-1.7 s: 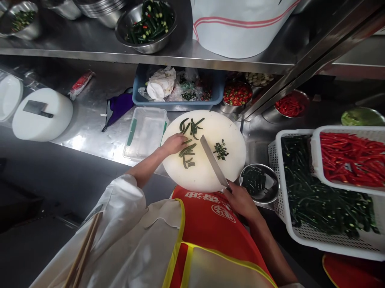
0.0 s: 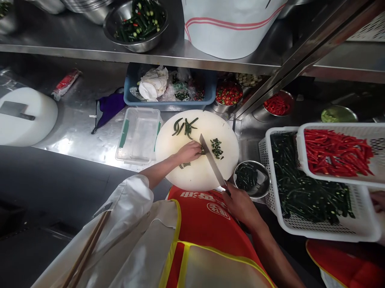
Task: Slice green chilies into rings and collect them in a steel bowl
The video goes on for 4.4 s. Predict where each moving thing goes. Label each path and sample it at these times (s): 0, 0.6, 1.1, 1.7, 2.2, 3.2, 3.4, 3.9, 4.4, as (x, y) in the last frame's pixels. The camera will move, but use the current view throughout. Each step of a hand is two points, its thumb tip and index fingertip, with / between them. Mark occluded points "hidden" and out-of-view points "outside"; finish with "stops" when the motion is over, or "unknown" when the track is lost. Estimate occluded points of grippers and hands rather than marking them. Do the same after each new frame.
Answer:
steel cleaver: (213, 164) (208, 158) (219, 167) (219, 168) (211, 170) (211, 172) stops
bunch of green chilies: (201, 150) (201, 148) (211, 161) (207, 154) (197, 161) (188, 168) (190, 169) (194, 177) (191, 177)
left hand: (201, 154)/(200, 155) (200, 153)/(199, 154) (193, 152)/(202, 152) (191, 152)/(195, 147) (194, 159)/(196, 151) (183, 153)/(185, 154) (184, 154)/(187, 154) (196, 161)/(196, 161) (195, 165)/(195, 165)
right hand: (224, 190)/(218, 183) (218, 181)/(215, 176) (226, 189)/(222, 191) (225, 191)/(220, 189) (220, 196)/(216, 186) (220, 200)/(215, 190) (220, 201)/(214, 191) (220, 203)/(215, 194) (219, 205)/(214, 195)

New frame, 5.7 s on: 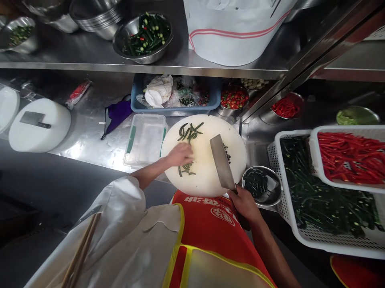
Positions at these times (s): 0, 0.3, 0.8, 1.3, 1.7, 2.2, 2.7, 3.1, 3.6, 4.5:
steel cleaver: (223, 166) (222, 167) (210, 167) (224, 168) (219, 168) (218, 170) (215, 167) (226, 179) (228, 182) (224, 182)
bunch of green chilies: (186, 166) (185, 185) stops
bunch of green chilies: (185, 132) (185, 132) (186, 147) (209, 154) (208, 156) (207, 157) (207, 158) (205, 162) (209, 162) (202, 164)
left hand: (193, 162)/(192, 160) (190, 138)/(190, 136) (183, 151)/(185, 150) (206, 159)/(206, 160) (206, 160)/(207, 160) (205, 161)/(206, 161) (206, 161)/(207, 163) (202, 158)/(203, 161) (199, 162)/(212, 168) (197, 167)/(198, 165)
right hand: (229, 189)/(226, 191) (228, 191)/(224, 190) (221, 191)/(219, 193) (232, 193)/(228, 188) (228, 194)/(224, 187) (226, 197)/(223, 193) (229, 192)/(225, 190) (236, 206)/(236, 210) (233, 209)/(235, 217) (231, 210)/(226, 206)

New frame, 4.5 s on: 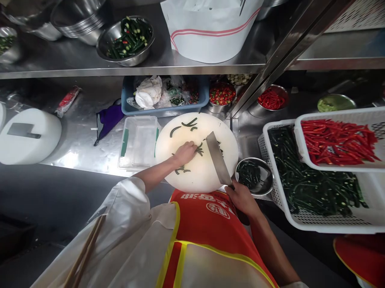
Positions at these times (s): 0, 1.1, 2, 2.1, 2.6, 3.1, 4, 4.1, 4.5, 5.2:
steel cleaver: (220, 162) (213, 165) (217, 164) (219, 165) (214, 167) (215, 167) (214, 167) (212, 168) stops
bunch of green chilies: (199, 150) (201, 153) (183, 154) (180, 160) hidden hidden hidden hidden hidden hidden
small bunch of green chilies: (190, 124) (190, 124) (190, 124) (190, 124) (191, 129) (194, 147) (199, 151) (199, 152) (199, 152) (189, 151)
left hand: (194, 152)/(195, 150) (201, 159)/(200, 158) (185, 154)/(186, 158) (180, 157)/(180, 161) (192, 136)/(193, 134) (190, 144)/(194, 145) (197, 154)/(197, 155) (197, 154)/(198, 155) (196, 155)/(198, 156) (185, 148)/(193, 149)
right hand: (227, 186)/(222, 184) (222, 190)/(218, 181) (226, 187)/(227, 193) (228, 190)/(228, 195) (221, 191)/(220, 194) (222, 192)/(221, 194) (221, 195)/(218, 192) (220, 195)/(216, 191) (217, 192)/(214, 192) (217, 194)/(218, 199)

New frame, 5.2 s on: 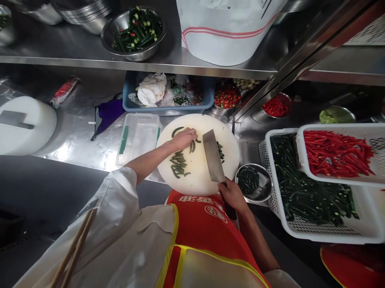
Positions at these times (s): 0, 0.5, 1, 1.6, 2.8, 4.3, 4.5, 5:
steel cleaver: (214, 159) (214, 160) (210, 160) (208, 160) (215, 169) (212, 180) (222, 185) (240, 205)
small bunch of green chilies: (194, 143) (196, 142) (198, 142) (197, 143) (190, 170) stops
pile of green chili rings: (220, 152) (220, 152) (220, 152) (220, 152) (220, 152) (220, 152) (220, 152) (234, 191)
left hand: (190, 140)/(198, 141) (192, 144)/(194, 142) (196, 143)/(200, 141) (197, 146)/(198, 148) (194, 149)/(198, 151) (188, 149)/(190, 150) (201, 148)/(206, 145) (229, 176)/(227, 165)
right hand: (219, 184)/(220, 188) (218, 185)/(218, 189) (216, 184)/(212, 182) (216, 185)/(212, 182) (219, 197)/(217, 199) (216, 208)/(215, 193) (221, 225)/(224, 204) (237, 233)/(236, 236)

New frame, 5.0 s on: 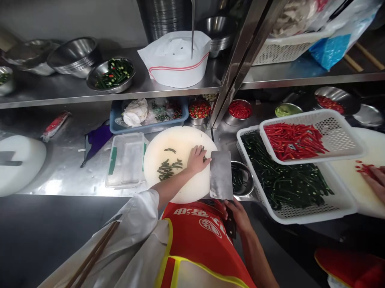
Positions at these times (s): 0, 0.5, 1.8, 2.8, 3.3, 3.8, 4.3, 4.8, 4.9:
steel cleaver: (221, 178) (206, 166) (198, 179) (180, 194) (206, 225) (246, 271) outside outside outside
bunch of green chilies: (167, 170) (167, 170) (169, 180) (179, 168) (212, 193) (251, 232) (284, 252) (274, 260) (274, 260)
left hand: (210, 159)/(207, 152) (207, 153)/(201, 147) (173, 191)/(171, 172) (181, 174)/(181, 169) (221, 209)/(212, 195) (268, 260)/(258, 240) (291, 260)/(281, 248) (253, 220)/(259, 218) (227, 193)/(228, 186)
right hand: (224, 200)/(225, 205) (207, 186)/(211, 189) (206, 202)/(210, 204) (180, 219)/(184, 219) unknown

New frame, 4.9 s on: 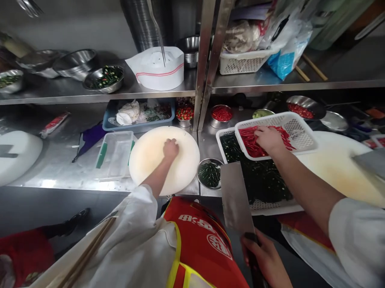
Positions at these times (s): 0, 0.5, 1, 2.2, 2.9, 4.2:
steel cleaver: (237, 203) (240, 197) (240, 201) (225, 188) (174, 148) hidden
left hand: (178, 147)/(179, 144) (212, 176)/(216, 171) (215, 179)/(218, 174) (196, 152)/(198, 151) (244, 172)/(259, 171) (249, 174)/(256, 180)
right hand: (241, 237)/(245, 247) (241, 230)/(245, 242) (240, 237)/(242, 244) (226, 218)/(225, 220) (186, 189)/(183, 187) unknown

